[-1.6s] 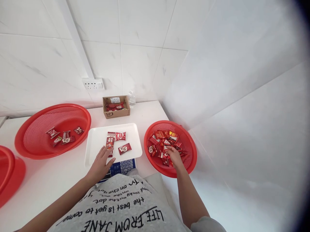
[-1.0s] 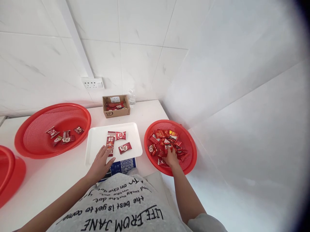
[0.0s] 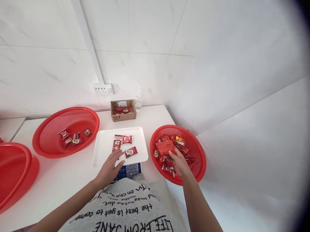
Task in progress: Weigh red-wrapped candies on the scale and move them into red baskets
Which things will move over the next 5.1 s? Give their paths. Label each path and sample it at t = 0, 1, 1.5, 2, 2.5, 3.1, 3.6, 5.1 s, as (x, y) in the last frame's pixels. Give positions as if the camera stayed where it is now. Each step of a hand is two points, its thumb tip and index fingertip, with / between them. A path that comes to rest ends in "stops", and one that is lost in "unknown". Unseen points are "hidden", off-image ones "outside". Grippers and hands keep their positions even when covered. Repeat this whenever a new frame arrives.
plain red square packet: (165, 148) (130, 165) (130, 166) (125, 154) (125, 147) (119, 150) (119, 148) (117, 149)
left hand: (123, 160)/(125, 153) (133, 171)/(135, 166) (130, 169)/(135, 166) (121, 158)/(120, 148) (126, 163)/(128, 151) (120, 157)/(120, 147) (123, 155)/(124, 146) (119, 163)/(120, 155)
right hand: (169, 150)/(167, 146) (131, 168)/(130, 168) (132, 166)/(132, 171) (129, 157)/(129, 153) (132, 163)/(128, 153) (129, 159)/(125, 150) (130, 155)/(128, 149) (176, 160)/(182, 152)

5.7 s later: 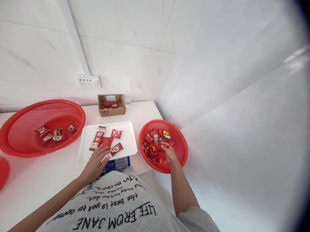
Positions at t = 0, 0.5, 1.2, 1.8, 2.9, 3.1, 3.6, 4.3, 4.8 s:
red candy with white circle: hidden hidden (120, 141) (117, 142) (114, 142) stops
red candy with black picture: hidden (131, 150) (101, 159) (102, 160) hidden hidden hidden hidden (97, 159)
left hand: (108, 158)/(111, 152) (120, 159)/(122, 151) (104, 156)/(102, 156) (106, 157)/(105, 156) (112, 160)/(114, 147) (111, 159)/(114, 144) (111, 157)/(111, 144) (101, 150)/(100, 139) (101, 153)/(99, 142)
right hand: (161, 145)/(160, 144) (138, 158)/(136, 158) (124, 137)/(122, 133) (125, 137)/(123, 134) (125, 152)/(121, 148) (125, 151)/(121, 144) (122, 152)/(118, 147) (118, 146)/(117, 139) (122, 145)/(120, 140)

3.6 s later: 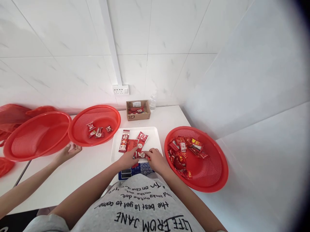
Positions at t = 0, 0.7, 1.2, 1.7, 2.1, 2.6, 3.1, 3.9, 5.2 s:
long red-and-white candy bar: (124, 141) (129, 140) (124, 142) (124, 142) (124, 142) (124, 142) (129, 137) (132, 133) (106, 128)
red candy with black picture: hidden hidden (126, 159) (142, 165) (166, 159) (179, 162) (176, 162) stops
left hand: (138, 159)/(138, 146) (129, 152)/(128, 141) (130, 154)/(127, 143) (146, 171)/(150, 164) (139, 158)/(140, 147) (132, 165)/(133, 152) (137, 154)/(135, 140) (135, 142)/(134, 134) (126, 151)/(132, 140)
right hand: (148, 156)/(144, 151) (144, 150)/(143, 143) (148, 149)/(145, 144) (146, 163)/(139, 160) (164, 156)/(163, 153) (176, 159)/(176, 156) (173, 160)/(174, 156) stops

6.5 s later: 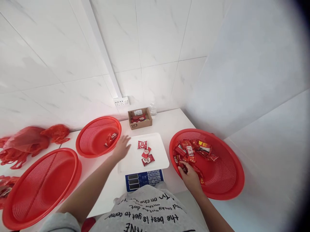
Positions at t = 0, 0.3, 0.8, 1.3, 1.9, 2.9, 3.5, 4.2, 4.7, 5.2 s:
puffy red candy with white lettering: (142, 144) (143, 144) (109, 139) (99, 133) stops
red candy with white circle: (146, 152) (146, 152) (146, 152) (141, 148) (114, 132) stops
red candy with black picture: (183, 168) (183, 168) (183, 167) (183, 167) (183, 167) hidden (151, 178) (134, 158) (131, 162) (131, 161)
red candy with white circle: hidden hidden hidden hidden hidden hidden (157, 166) (142, 153) stops
left hand: (129, 144)/(130, 138) (142, 150)/(146, 143) (128, 137)/(126, 133) (138, 151)/(140, 145) (148, 164)/(152, 157) (162, 168)/(164, 164) (156, 167)/(156, 170) (140, 157)/(138, 152) (136, 158)/(135, 156) (135, 158)/(133, 156)
right hand: (179, 166)/(179, 162) (180, 167)/(179, 162) (179, 166)/(179, 161) (180, 166)/(179, 162) (179, 166)/(179, 162) (160, 172)/(155, 159) (154, 172)/(153, 154) (179, 165)/(178, 157) (178, 153)/(180, 146) (185, 155)/(181, 147)

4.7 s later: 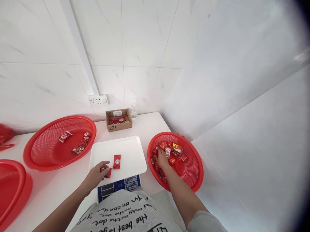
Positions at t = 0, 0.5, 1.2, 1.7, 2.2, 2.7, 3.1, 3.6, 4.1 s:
red candy with black picture: (106, 172) (105, 170) (110, 167) (107, 171) (108, 171) (112, 167) (113, 165) (111, 167) (111, 167)
small red-and-yellow candy: hidden hidden hidden hidden hidden hidden hidden (129, 173) (122, 170)
dark red candy packet: hidden hidden hidden hidden hidden hidden (150, 156) (121, 174) (108, 181)
left hand: (111, 167)/(110, 163) (111, 167)/(109, 163) (113, 170)/(113, 161) (111, 171)/(110, 163) (111, 173)/(109, 166) (112, 170)/(115, 162) (116, 173)/(118, 163) (122, 175)/(125, 170) (111, 175)/(112, 177)
right hand: (156, 155)/(157, 149) (161, 157)/(158, 150) (153, 161)/(157, 151) (161, 163)/(159, 157) (149, 159)/(147, 159) (152, 164)/(151, 163) (150, 156)/(150, 152) (123, 177)/(123, 172) (127, 174)/(128, 159)

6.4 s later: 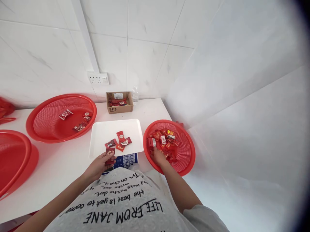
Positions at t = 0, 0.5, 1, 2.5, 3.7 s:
small orange-red candy: hidden hidden hidden (142, 143) (127, 133)
left hand: (113, 153)/(113, 154) (113, 153)/(113, 154) (114, 153)/(114, 154) (114, 153)/(113, 154) (128, 146)/(124, 133)
right hand: (151, 155)/(152, 149) (152, 148)/(153, 138) (160, 151)/(161, 151) (144, 142)/(144, 146) (149, 153)/(148, 153)

